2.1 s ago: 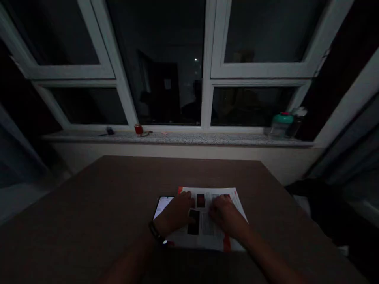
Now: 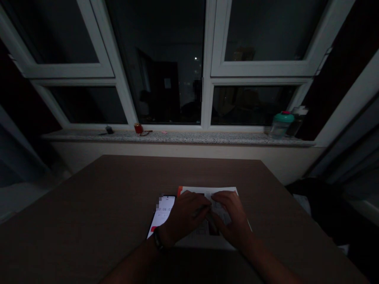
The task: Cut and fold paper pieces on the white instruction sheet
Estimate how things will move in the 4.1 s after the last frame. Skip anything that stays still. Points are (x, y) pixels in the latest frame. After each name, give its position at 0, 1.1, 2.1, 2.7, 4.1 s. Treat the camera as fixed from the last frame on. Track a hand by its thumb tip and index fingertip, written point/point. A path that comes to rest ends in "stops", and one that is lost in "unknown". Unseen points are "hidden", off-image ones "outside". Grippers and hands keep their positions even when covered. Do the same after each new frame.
left hand: (208, 208)/(210, 207) (202, 205)/(206, 201) (198, 208)/(198, 209) (196, 210)/(196, 209) (195, 211)/(195, 211)
right hand: (214, 212)/(213, 200) (216, 197)/(216, 203) (215, 198)/(213, 201) (211, 205)/(210, 207) (210, 215)/(207, 209)

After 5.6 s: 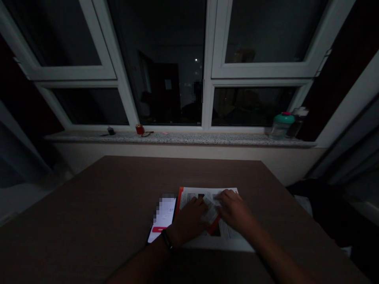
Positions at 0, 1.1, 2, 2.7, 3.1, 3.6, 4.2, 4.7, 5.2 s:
left hand: (209, 226)/(211, 211) (212, 232)/(219, 216) (209, 230)/(215, 221) (209, 230)/(213, 223) (210, 229)/(214, 220) (210, 228)/(216, 209) (204, 222)/(217, 208) (203, 220)/(213, 206) (201, 218)/(209, 206)
right hand: (220, 208)/(216, 201) (217, 215)/(215, 213) (219, 211)/(217, 214) (220, 203)/(218, 204) (222, 198)/(222, 201) (216, 203)/(214, 202) (214, 206)/(217, 209) (211, 205)/(216, 209) (209, 209)/(213, 213)

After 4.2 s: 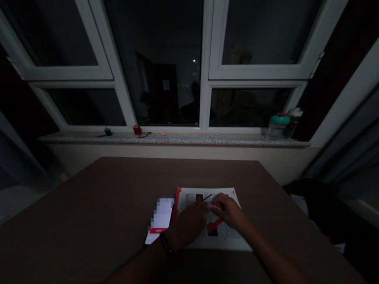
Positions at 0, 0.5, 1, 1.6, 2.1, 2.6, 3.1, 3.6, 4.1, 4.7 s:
printed paper piece with red edge: (210, 215) (208, 213) (207, 209) (206, 206) (206, 206) (206, 206) (206, 209) (210, 224) stops
left hand: (202, 223)/(214, 209) (201, 221)/(211, 206) (199, 218)/(207, 206) (198, 218)/(207, 204) (198, 218)/(207, 208) (199, 217)/(207, 208) (204, 218)/(208, 211) (202, 224)/(214, 217) (205, 226)/(210, 224) (205, 226)/(211, 223)
right hand: (212, 207)/(215, 209) (209, 205)/(214, 209) (206, 210)/(211, 213) (207, 210)/(212, 214) (207, 211)/(213, 215) (206, 215)/(213, 218) (210, 209)/(212, 211) (213, 215)/(213, 216) (213, 210)/(216, 211) (215, 211)/(218, 212)

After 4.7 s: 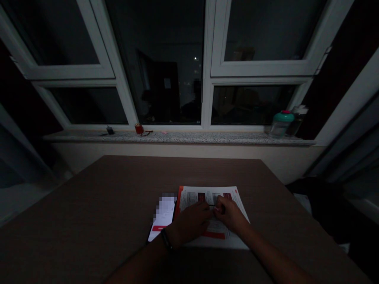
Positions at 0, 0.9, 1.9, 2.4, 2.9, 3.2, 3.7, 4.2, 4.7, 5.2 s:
printed paper piece with red edge: (214, 222) (212, 213) (212, 210) (210, 207) (211, 209) (212, 209) (213, 209) (211, 209) (210, 214) (211, 219)
left hand: (207, 224)/(213, 221) (208, 223)/(216, 207) (207, 221)/(214, 211) (206, 218)/(212, 209) (208, 220)/(212, 209) (207, 219)/(212, 207) (204, 219)/(211, 206) (208, 222)/(211, 206) (208, 225)/(212, 208) (208, 226)/(214, 210)
right hand: (217, 210)/(220, 211) (217, 204)/(219, 205) (214, 219)/(218, 219) (212, 223)/(217, 222) (217, 205)/(219, 207) (221, 204)/(222, 205) (229, 202)/(227, 203) (221, 206)/(219, 208) (216, 210)/(213, 209) (217, 215)/(210, 207)

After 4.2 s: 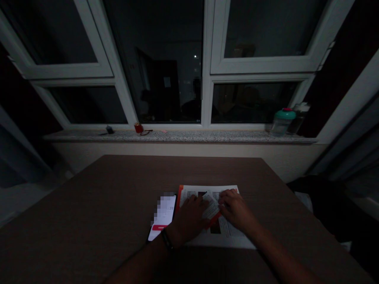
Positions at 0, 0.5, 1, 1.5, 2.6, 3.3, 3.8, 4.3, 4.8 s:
printed paper piece with red edge: (211, 207) (210, 213) (212, 218) stops
left hand: (208, 221)/(211, 205) (208, 224)/(212, 207) (209, 225)/(215, 209) (209, 226)/(214, 210) (211, 223)/(214, 207) (211, 222)/(214, 207) (210, 224)/(213, 213) stops
right hand: (221, 205)/(220, 206) (216, 209)/(213, 208) (217, 214)/(210, 206) (216, 215)/(208, 207) (216, 216)/(209, 210) (215, 217)/(208, 210) (215, 211)/(209, 204) (216, 210)/(207, 198) (216, 209)/(207, 199)

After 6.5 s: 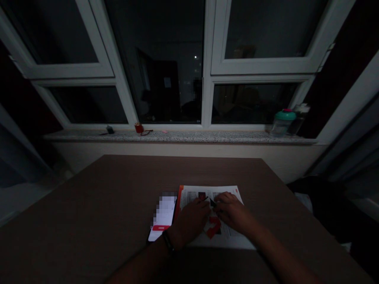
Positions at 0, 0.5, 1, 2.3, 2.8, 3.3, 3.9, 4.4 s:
right hand: (219, 214)/(214, 214) (217, 211)/(214, 210) (219, 220)/(213, 211) (227, 199)/(222, 197) (224, 207)/(223, 208) (216, 207)/(217, 207) (217, 220)/(219, 218) (218, 212)/(219, 211)

